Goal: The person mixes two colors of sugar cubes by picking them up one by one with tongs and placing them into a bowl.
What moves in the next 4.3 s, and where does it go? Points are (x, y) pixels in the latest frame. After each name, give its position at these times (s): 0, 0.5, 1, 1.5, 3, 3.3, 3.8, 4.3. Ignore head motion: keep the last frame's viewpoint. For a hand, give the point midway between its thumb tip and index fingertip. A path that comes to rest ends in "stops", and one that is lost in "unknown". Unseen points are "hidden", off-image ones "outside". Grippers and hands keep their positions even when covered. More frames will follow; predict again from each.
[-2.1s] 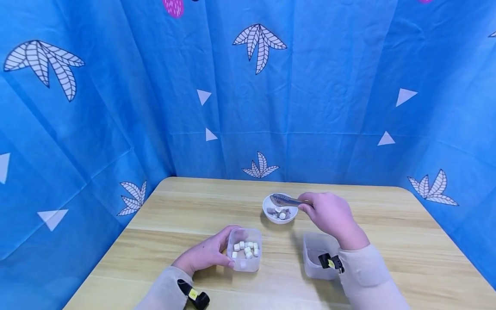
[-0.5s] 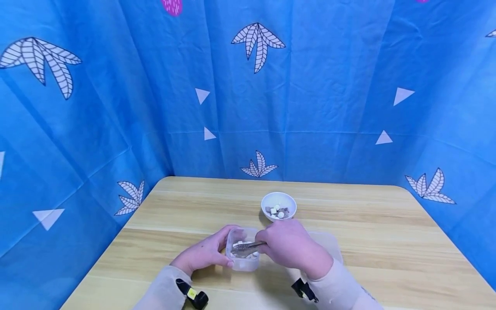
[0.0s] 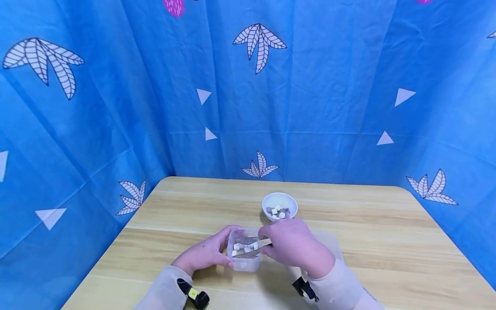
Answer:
metal tongs: (259, 244) (257, 243) (258, 244) (260, 236) (306, 205) (305, 204) (284, 217) (263, 244)
white sugar cube: hidden hidden (242, 250) (243, 241) (289, 206) (288, 206) hidden hidden
right hand: (258, 248) (259, 246) (258, 248) (260, 241) (309, 208) (310, 207) (288, 219) (266, 247)

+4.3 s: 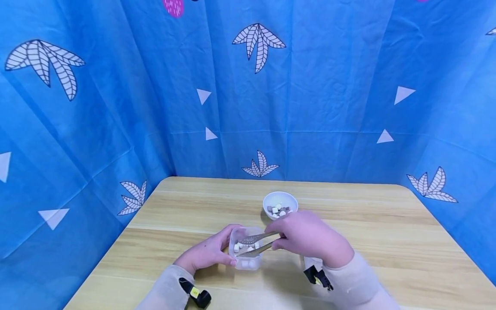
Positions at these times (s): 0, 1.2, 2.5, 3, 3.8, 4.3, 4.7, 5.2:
metal tongs: (263, 242) (260, 237) (304, 203) (306, 202) (285, 215) (268, 232) (258, 237) (258, 243)
white sugar cube: hidden (242, 242) (287, 204) (284, 208) stops
right hand: (266, 245) (262, 241) (308, 205) (310, 205) (289, 216) (273, 231) (263, 238) (259, 244)

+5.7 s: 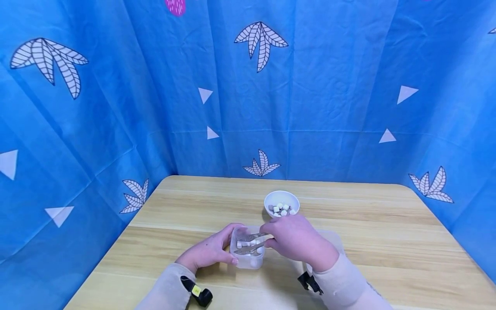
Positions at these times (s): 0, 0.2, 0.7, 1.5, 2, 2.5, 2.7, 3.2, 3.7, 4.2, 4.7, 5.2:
metal tongs: (260, 241) (261, 242) (260, 242) (261, 231) (282, 209) (300, 200) (305, 197) (302, 199) (270, 233) (262, 237) (255, 232) (256, 232)
white sugar cube: (239, 245) (239, 245) (241, 246) (242, 237) (262, 211) (283, 200) (288, 198) (287, 208) hidden hidden hidden hidden
right hand: (260, 243) (261, 245) (261, 245) (265, 233) (288, 211) (307, 201) (312, 199) (308, 201) (274, 231) (264, 237) (257, 233) (256, 234)

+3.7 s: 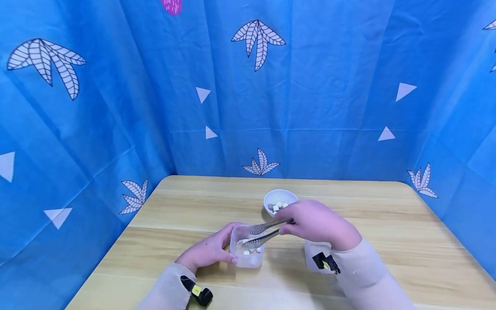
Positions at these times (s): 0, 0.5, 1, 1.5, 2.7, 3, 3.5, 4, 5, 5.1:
metal tongs: (269, 231) (261, 235) (254, 230) (255, 230) (301, 193) (305, 196) (306, 197) (282, 212) (254, 237) (254, 237)
white sugar cube: hidden hidden (243, 245) (242, 241) (284, 192) (289, 196) (288, 209) hidden hidden hidden
right hand: (273, 229) (263, 235) (256, 231) (255, 232) (308, 197) (310, 199) (310, 201) (288, 213) (256, 240) (257, 239)

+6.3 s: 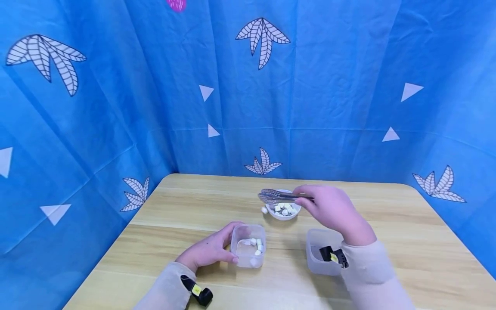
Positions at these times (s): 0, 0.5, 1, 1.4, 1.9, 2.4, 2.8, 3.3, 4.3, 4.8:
metal tongs: (284, 197) (296, 194) (272, 202) (258, 201) (256, 204) (274, 191) (291, 197) (291, 199) (270, 235) (264, 235)
white sugar cube: (264, 210) (264, 210) (264, 210) (253, 209) (242, 209) (260, 198) (278, 203) (284, 202) hidden hidden
right hand: (291, 199) (300, 197) (274, 204) (258, 206) (254, 209) (273, 195) (292, 199) (298, 202) (276, 233) (266, 233)

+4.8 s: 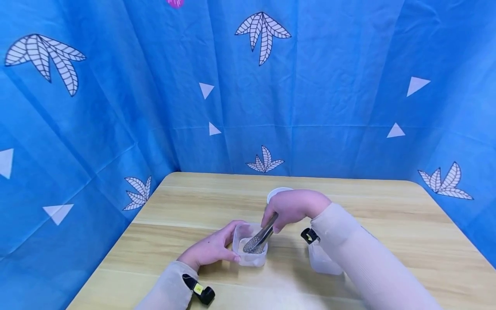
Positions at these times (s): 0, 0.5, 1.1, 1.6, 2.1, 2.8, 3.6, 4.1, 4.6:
metal tongs: (265, 232) (263, 235) (260, 234) (254, 233) (256, 235) (252, 232) (261, 231) stops
right hand: (267, 231) (268, 235) (267, 234) (260, 233) (262, 230) (257, 230) (269, 227) (263, 227) (264, 232)

